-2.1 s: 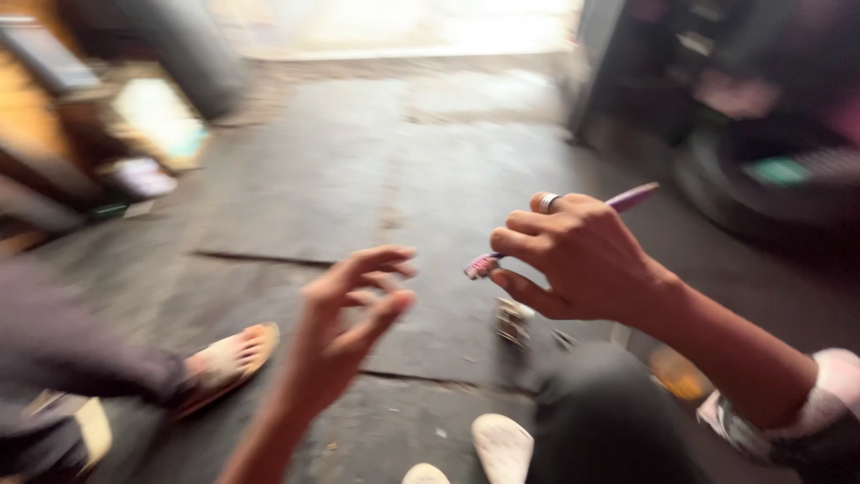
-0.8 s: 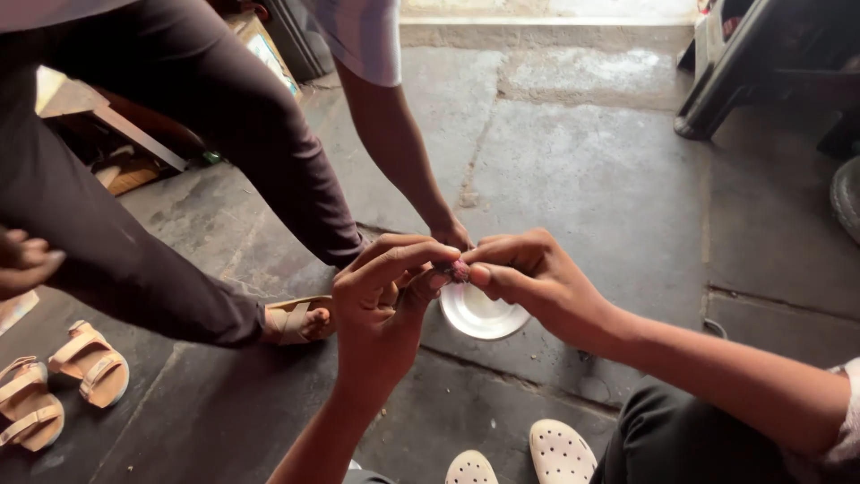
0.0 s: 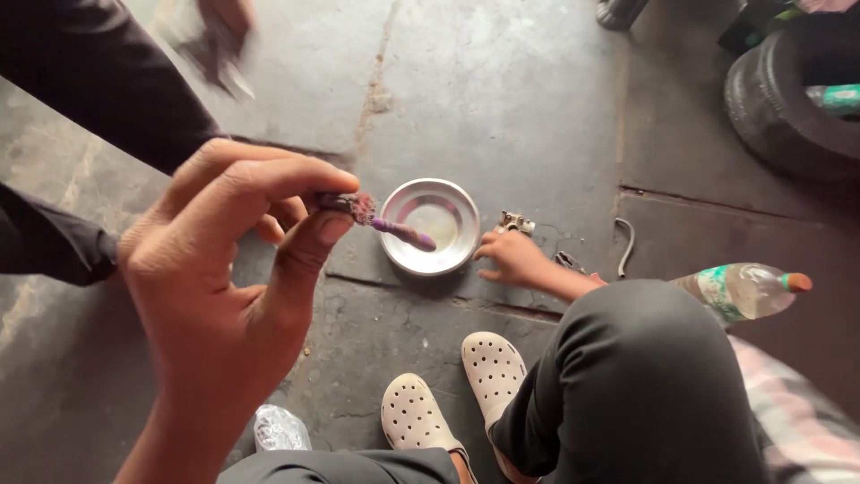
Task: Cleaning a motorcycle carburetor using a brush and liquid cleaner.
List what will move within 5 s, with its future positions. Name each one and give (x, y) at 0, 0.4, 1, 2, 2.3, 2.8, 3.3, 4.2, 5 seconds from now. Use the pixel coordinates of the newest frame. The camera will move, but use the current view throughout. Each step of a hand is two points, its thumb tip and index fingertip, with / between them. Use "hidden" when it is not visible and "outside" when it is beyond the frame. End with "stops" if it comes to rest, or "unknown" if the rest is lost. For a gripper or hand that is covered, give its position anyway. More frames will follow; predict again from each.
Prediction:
purple toothbrush: (380, 225) (382, 225) (341, 225) (279, 192) (250, 234) (255, 320) (409, 397) (411, 376) (431, 333)
metal carburetor: (515, 225) (515, 225) (515, 225) (460, 233) (453, 229) (505, 203) (479, 366) (340, 387) (324, 265)
round steel bowl: (429, 226) (436, 226) (430, 263) (455, 274) stops
left hand: (354, 196)/(339, 180) (353, 191)/(343, 165) (303, 208)/(291, 180) (261, 157)/(267, 158) (230, 139)/(261, 188) (185, 189)/(208, 159) (338, 263)/(433, 202) (189, 293)/(354, 237) (191, 299)/(299, 237)
right hand: (482, 276)/(478, 262) (457, 289)/(448, 262) (449, 316)/(442, 305) (517, 267)/(496, 217) (501, 252)/(494, 215) (518, 156)/(467, 147) (459, 295)/(390, 186) (414, 390)/(407, 391) (457, 368)/(500, 362)

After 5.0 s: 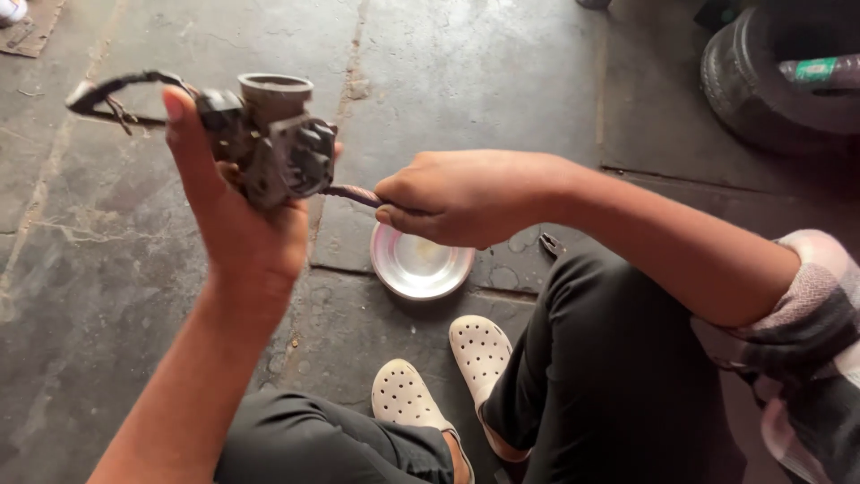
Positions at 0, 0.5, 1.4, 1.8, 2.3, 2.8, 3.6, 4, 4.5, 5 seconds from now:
purple toothbrush: (357, 196) (648, 28) (455, 224) (451, 218) (453, 219) (456, 220) (457, 221) (474, 245) (502, 220) (497, 231)
metal carburetor: (273, 142) (138, 170) (396, 256) (404, 246) (398, 247) (405, 252) (405, 252) (407, 252) (413, 247) (419, 240)
left hand: (169, 128)/(252, 118) (27, 126)/(72, 118) (362, 249)/(376, 238) (371, 242)/(388, 229) (366, 245)/(381, 235) (373, 247)/(384, 239) (375, 250)/(385, 244) (375, 250)/(388, 244) (381, 243)/(398, 232) (385, 234)/(405, 222)
right hand: (375, 219)/(417, 228) (631, 92)/(595, 93) (475, 239)/(465, 227) (477, 234)/(458, 220) (473, 238)/(458, 220) (476, 241)/(460, 223) (480, 240)/(465, 222) (503, 261)/(485, 243) (519, 227)/(517, 228) (561, 270)/(563, 255)

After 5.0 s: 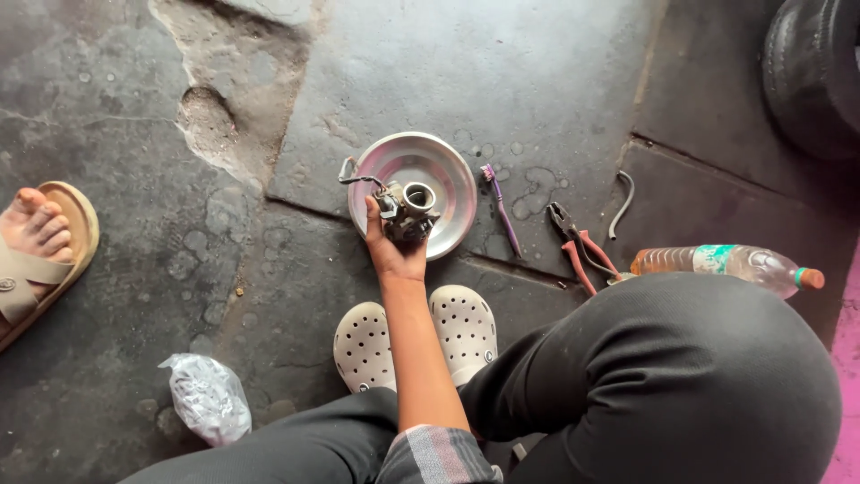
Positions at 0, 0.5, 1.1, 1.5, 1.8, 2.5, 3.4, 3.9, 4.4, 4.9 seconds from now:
metal carburetor: (408, 212) (407, 209) (410, 213) (412, 215) (410, 220) (418, 212) (428, 208) (437, 206) (432, 208) (440, 207)
plastic bottle of yellow liquid with orange cap: (723, 265) (723, 265) (737, 194) (669, 132) (620, 125) (633, 185) (651, 149) (652, 155) (640, 157) (657, 158)
left hand: (365, 199)/(390, 181) (366, 196)/(394, 181) (370, 197)/(396, 181) (370, 205)/(396, 187) (372, 206)/(386, 193) (385, 204)/(385, 203) (401, 201)/(398, 197) (422, 210)/(401, 194) (414, 210)/(411, 190) (415, 201)/(415, 188)
right hand: (564, 271)/(569, 253) (585, 267)/(590, 246) (596, 232)/(596, 205) (654, 157)/(644, 120) (613, 144)/(609, 85) (548, 230)/(510, 171) (555, 183)/(504, 155) (550, 179)/(500, 159) (543, 179)/(496, 155) (553, 179)/(506, 157)

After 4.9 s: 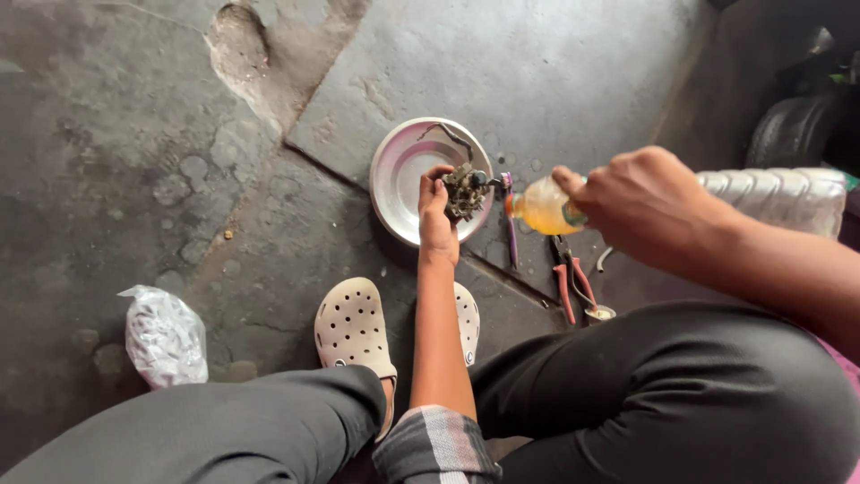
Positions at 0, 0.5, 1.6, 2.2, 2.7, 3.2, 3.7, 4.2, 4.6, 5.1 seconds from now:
metal carburetor: (465, 192) (465, 191) (471, 195) (484, 194) (485, 196) (485, 195) (485, 195) (488, 189) (488, 192) (486, 196)
plastic bottle of yellow liquid with orange cap: (679, 202) (682, 205) (678, 204) (673, 183) (666, 184) (662, 192) (703, 191) (707, 199) (705, 206) (712, 200)
left hand: (442, 180)/(448, 167) (452, 189)/(448, 166) (461, 193)/(459, 169) (478, 197)/(481, 173) (481, 200)/(485, 175) (473, 190)/(473, 164) (471, 179)/(467, 173) (470, 181)/(469, 176) (479, 180)/(473, 177) (488, 180)/(475, 179)
right hand: (600, 191)/(560, 161) (600, 200)/(567, 163) (597, 200)/(563, 162) (599, 185)/(552, 145) (604, 200)/(606, 186) (596, 198)/(552, 157) (616, 188)/(574, 153) (612, 192)/(577, 157) (619, 190)/(583, 155) (622, 186)/(586, 153)

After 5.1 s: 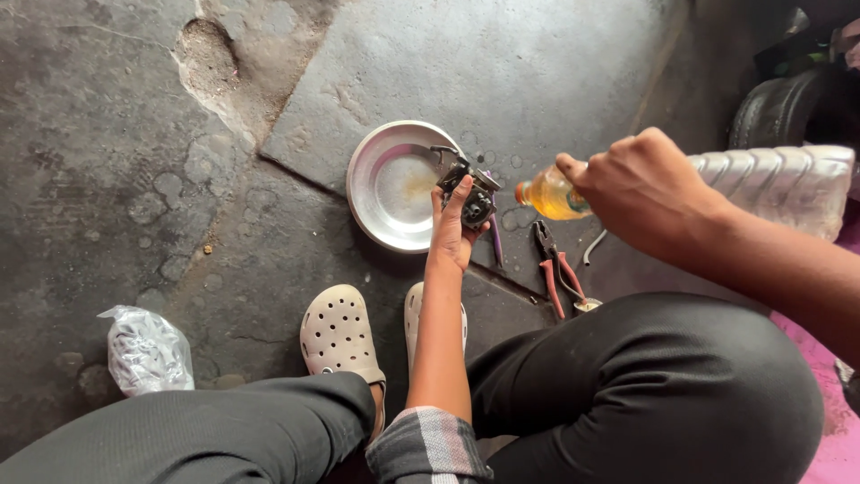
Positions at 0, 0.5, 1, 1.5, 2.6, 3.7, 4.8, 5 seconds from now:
metal carburetor: (469, 196) (467, 198) (464, 198) (466, 192) (461, 188) (428, 185) (440, 178) (439, 177)
plastic bottle of yellow liquid with orange cap: (688, 190) (675, 207) (665, 202) (654, 205) (663, 187) (623, 145) (563, 18) (553, 19)
left hand: (469, 180)/(458, 180) (440, 176)/(468, 182) (431, 180)/(463, 177) (434, 188)/(474, 177) (460, 193)/(448, 174) (401, 174)/(401, 156) (398, 166)/(424, 144) (397, 166)/(425, 143)
right hand: (600, 180)/(562, 149) (598, 194)/(558, 166) (586, 199)/(552, 166) (581, 198)/(537, 173) (575, 186)/(545, 157) (530, 160)/(519, 148) (477, 103)/(445, 100) (469, 107)/(435, 104)

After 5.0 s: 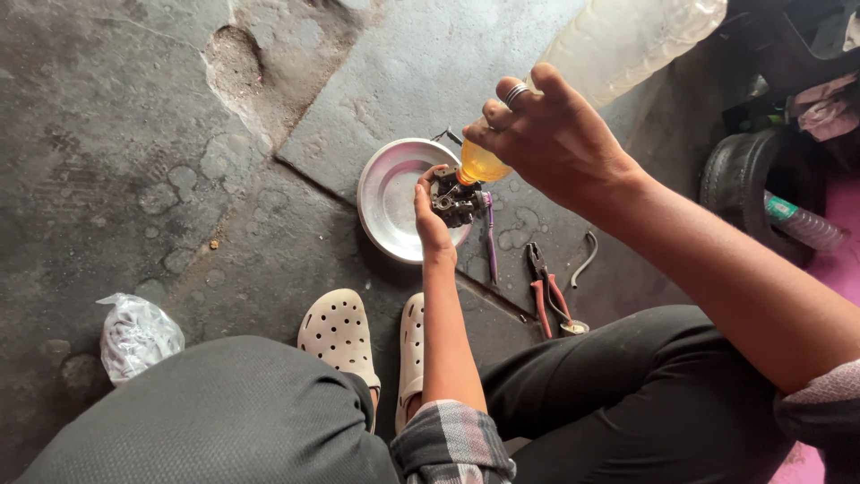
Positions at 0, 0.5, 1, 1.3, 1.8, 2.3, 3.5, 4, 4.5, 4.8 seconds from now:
metal carburetor: (456, 198) (458, 196) (463, 199) (464, 197) (450, 205) (446, 209) (445, 198) (443, 185) (443, 182) (450, 177)
plastic bottle of yellow liquid with orange cap: (591, 67) (585, 67) (590, 64) (598, 54) (614, 65) (599, 82) (629, 77) (627, 127) (633, 142) (634, 141)
left hand: (418, 184)/(445, 165) (420, 184)/(446, 164) (429, 181)/(452, 164) (432, 183)/(443, 159) (415, 188)/(442, 181) (416, 191)/(439, 183) (412, 185)/(441, 166) (419, 183)/(446, 177) (446, 183)/(424, 170) (463, 185)/(429, 169)
right hand: (510, 132)/(479, 126) (507, 136)/(482, 135) (509, 132)/(479, 128) (522, 119)/(487, 113) (540, 118)/(502, 119) (521, 147)/(478, 144) (539, 130)/(506, 126) (541, 156)/(515, 133) (548, 171)/(538, 158) (550, 168)/(520, 139)

